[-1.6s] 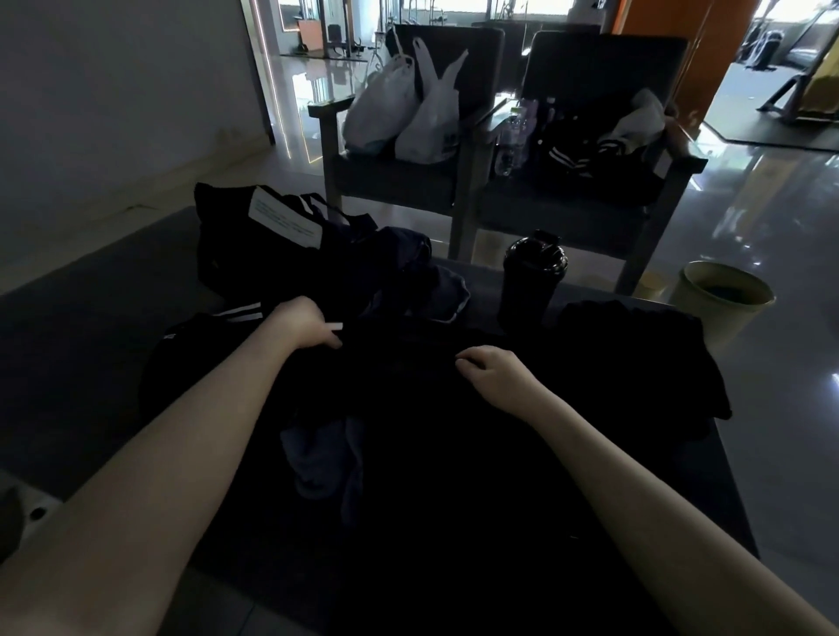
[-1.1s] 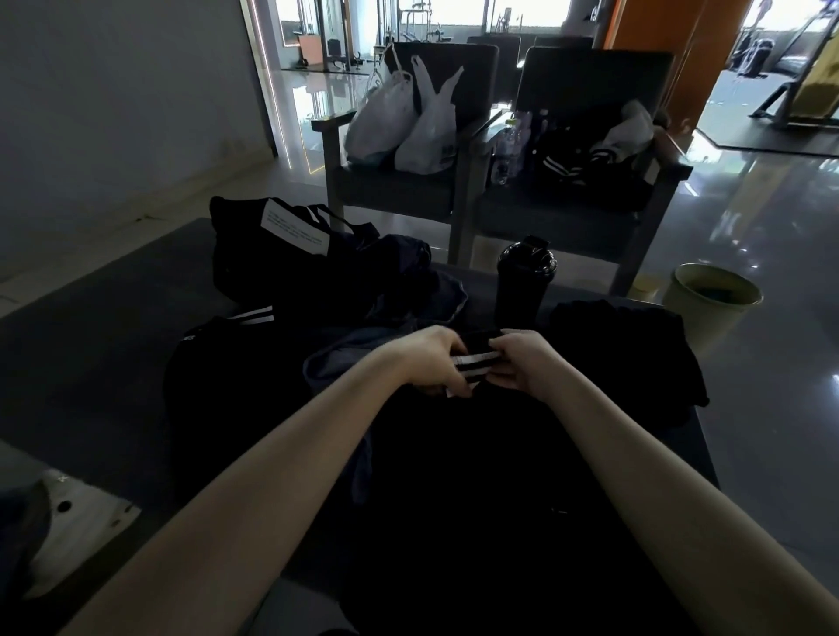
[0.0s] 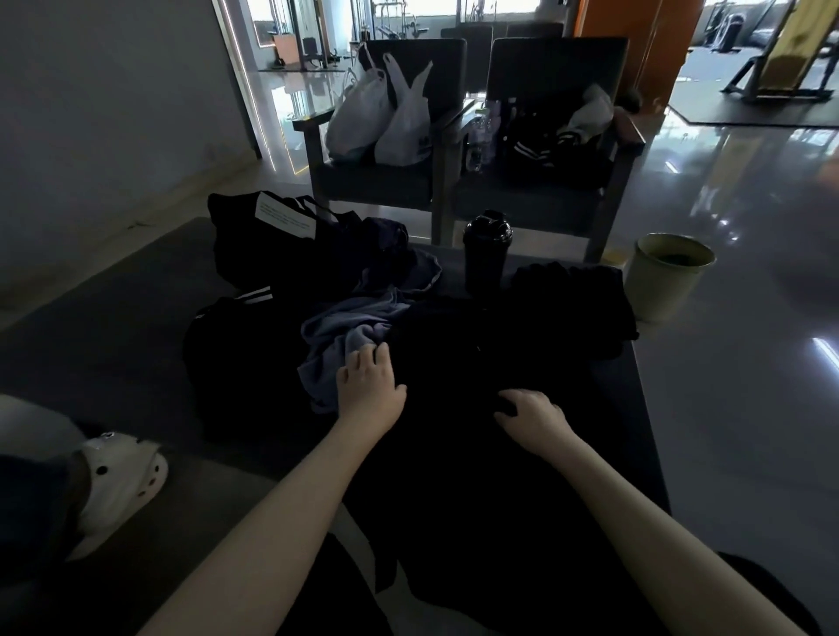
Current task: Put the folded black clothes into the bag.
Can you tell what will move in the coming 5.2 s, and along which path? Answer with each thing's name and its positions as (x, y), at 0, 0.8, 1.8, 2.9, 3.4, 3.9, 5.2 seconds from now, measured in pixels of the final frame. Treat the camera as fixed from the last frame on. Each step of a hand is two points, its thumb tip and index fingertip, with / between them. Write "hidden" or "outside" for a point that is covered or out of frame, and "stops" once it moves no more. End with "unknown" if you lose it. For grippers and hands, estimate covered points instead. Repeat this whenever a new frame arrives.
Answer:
black garment with striped cuff: (465, 446) (491, 485) (491, 445) (500, 437) (497, 444) (501, 481) (520, 446)
left hand: (405, 378)/(381, 336) (370, 468)/(363, 467) (390, 345)/(380, 333) (378, 369)/(366, 349) (394, 464)/(378, 457) (405, 449)/(423, 446) (336, 363)/(341, 373)
right hand: (495, 412)/(499, 386) (615, 511)/(633, 503) (586, 396)/(608, 361) (608, 397)/(605, 370) (603, 503)/(607, 495) (609, 490)/(583, 442) (718, 418)/(713, 457)

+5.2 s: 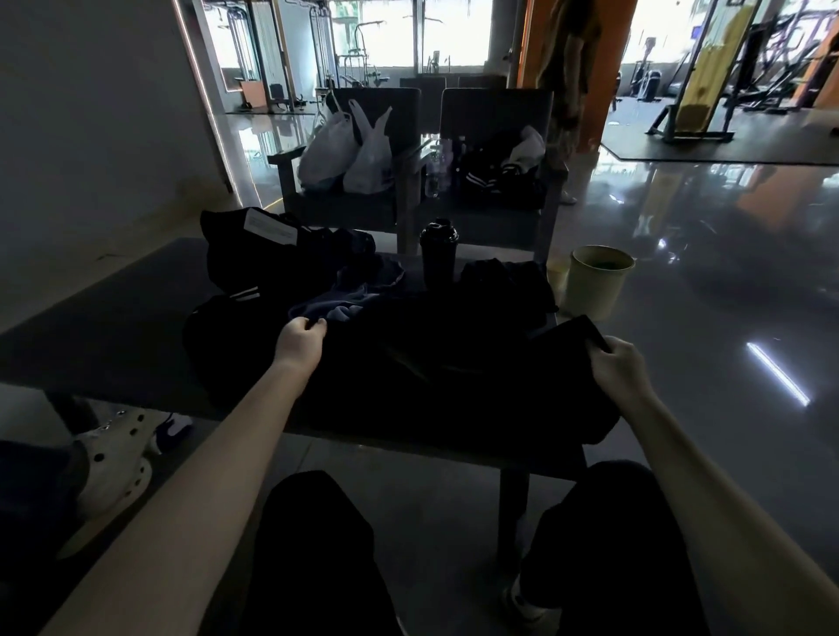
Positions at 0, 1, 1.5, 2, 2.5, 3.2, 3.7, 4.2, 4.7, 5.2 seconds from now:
black garment with striped cuff: (459, 367) (438, 344) (441, 351) (436, 368) (434, 385) (435, 358) (434, 337) (441, 322) (446, 329) (445, 341)
left hand: (322, 317)/(326, 328) (348, 294)/(340, 293) (357, 357)/(326, 351) (316, 380)/(306, 390) (288, 409)/(278, 411) (294, 331)/(307, 319) (321, 295)/(323, 286) (338, 270)/(337, 275) (412, 332)/(409, 306) (391, 331)/(397, 328)
right hand: (587, 335)/(586, 362) (534, 343)/(535, 347) (538, 392)/(556, 387) (573, 423)/(571, 410) (591, 443)/(589, 442) (567, 351)/(561, 339) (552, 318)/(549, 324) (550, 298)/(545, 309) (464, 356)/(481, 339) (496, 370)/(493, 366)

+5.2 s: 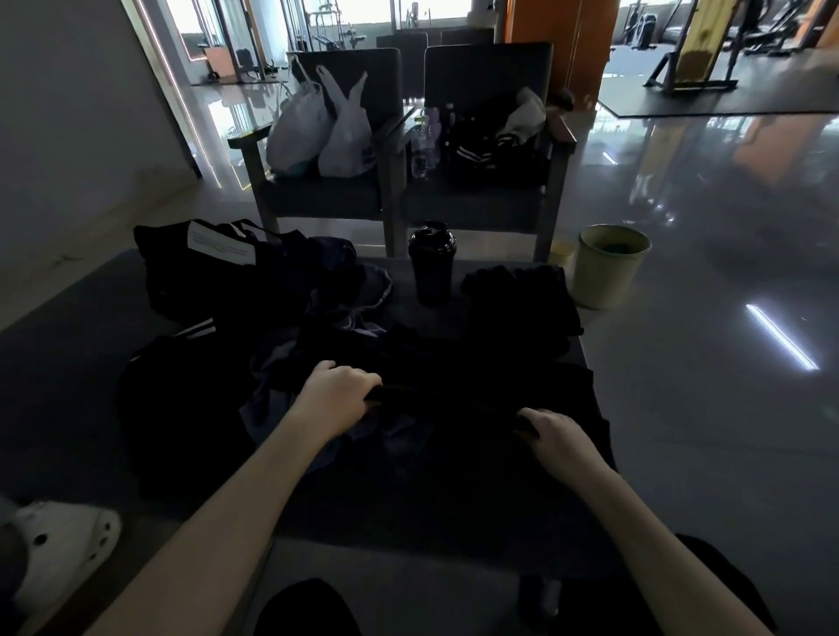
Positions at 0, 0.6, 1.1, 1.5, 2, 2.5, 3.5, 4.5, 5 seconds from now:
black garment with striped cuff: (448, 393) (450, 445) (489, 439) (509, 445) (506, 442) (523, 432) (531, 439) (511, 428) (511, 450)
left hand: (378, 389)/(385, 379) (349, 439)/(361, 468) (421, 425)/(432, 397) (434, 462)/(450, 453) (438, 425)/(456, 393) (485, 428)/(496, 390) (518, 469)/(494, 419) (468, 428)/(440, 425) (463, 478)/(431, 460)
right hand: (514, 428)/(510, 420) (497, 496)/(501, 449) (515, 476)/(511, 452) (513, 447)/(523, 439) (502, 445)/(513, 416) (525, 447)/(528, 419) (635, 458)/(641, 446) (574, 425)/(568, 414) (541, 477)/(586, 442)

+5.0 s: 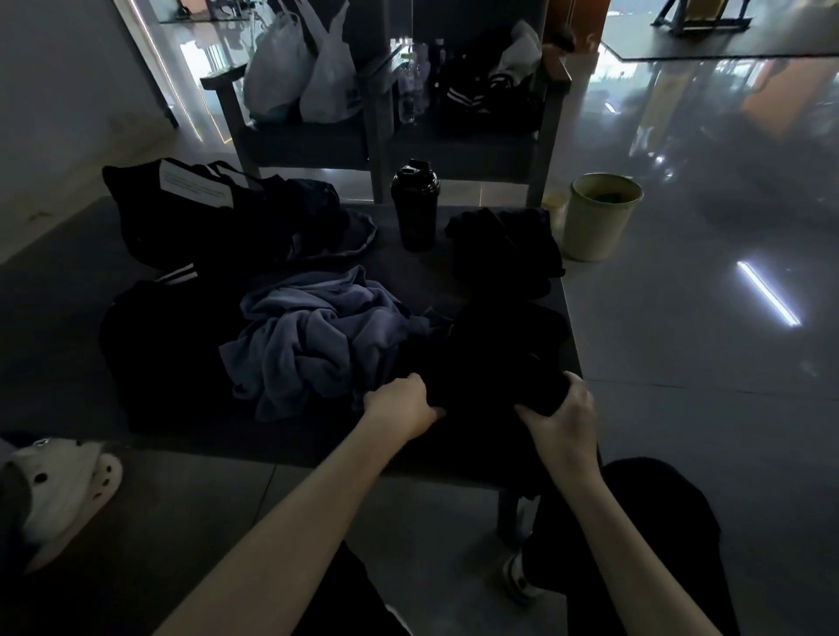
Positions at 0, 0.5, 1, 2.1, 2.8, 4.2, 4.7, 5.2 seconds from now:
black garment with striped cuff: (488, 380) (493, 402) (471, 418) (474, 411) (471, 409) (490, 383) (480, 406) (478, 405)
left hand: (441, 406)/(412, 392) (458, 448)/(443, 358) (433, 461)/(429, 460) (439, 423)/(440, 421) (417, 463)/(433, 454) (430, 374)/(429, 371) (427, 400)/(428, 396) (409, 399)/(390, 379)
right hand: (515, 403)/(559, 371) (524, 452)/(530, 448) (515, 420)/(506, 428) (474, 465)/(490, 411) (498, 487)/(492, 434) (570, 395)/(568, 393) (527, 415)/(554, 420) (538, 411)/(564, 412)

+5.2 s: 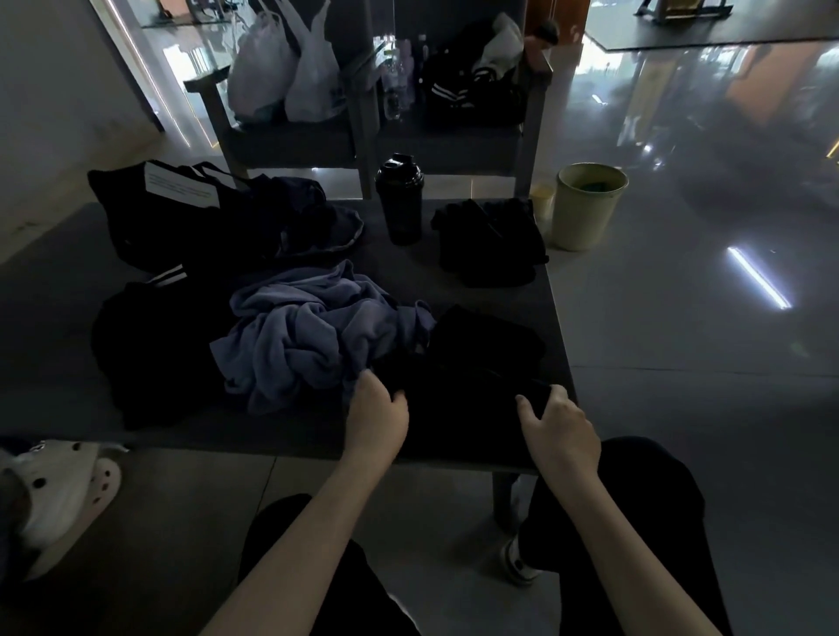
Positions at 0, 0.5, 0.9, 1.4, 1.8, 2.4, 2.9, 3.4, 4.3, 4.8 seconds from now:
black garment with striped cuff: (465, 389) (470, 389) (472, 379) (453, 397) (451, 402) (457, 396) (490, 303) (490, 183) (498, 223) (495, 225)
left hand: (398, 386)/(379, 368) (480, 448)/(469, 401) (476, 414)/(478, 387) (464, 405)/(471, 342) (452, 446)/(456, 384) (447, 375)/(466, 356) (462, 248)/(478, 228) (476, 180)/(470, 148) (499, 235)/(480, 213) (483, 235)/(476, 222)
right hand: (523, 393)/(549, 393) (520, 354)/(548, 339) (505, 345)/(511, 339) (492, 424)/(502, 413) (511, 500)/(502, 421) (494, 412)/(493, 370) (518, 306)/(508, 285) (509, 206)/(503, 196) (508, 223)/(504, 215) (504, 230)/(505, 216)

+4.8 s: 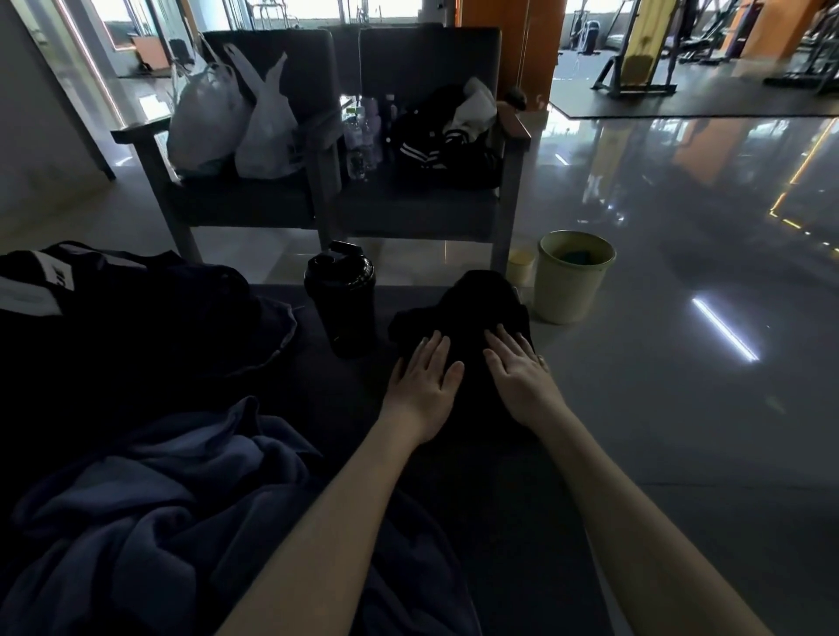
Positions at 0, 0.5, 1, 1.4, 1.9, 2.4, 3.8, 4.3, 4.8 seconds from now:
blue-grey cloth: (203, 531) (203, 531) (232, 557) (211, 551) (177, 522) (186, 474) hidden hidden hidden
black garment with white stripes: outside outside outside outside outside outside outside (194, 626) (290, 577)
left hand: (458, 362)/(448, 335) (414, 389)/(401, 363) (242, 490)/(243, 459) outside outside outside outside/(111, 581) outside/(286, 566) outside/(206, 589)
right hand: (487, 350)/(487, 326) (486, 368)/(489, 343) (267, 571)/(314, 469) outside/(167, 541) (152, 571)/(136, 469) (118, 569)/(124, 491) (204, 555)/(163, 577) (315, 539)/(312, 515) (439, 508)/(435, 499)

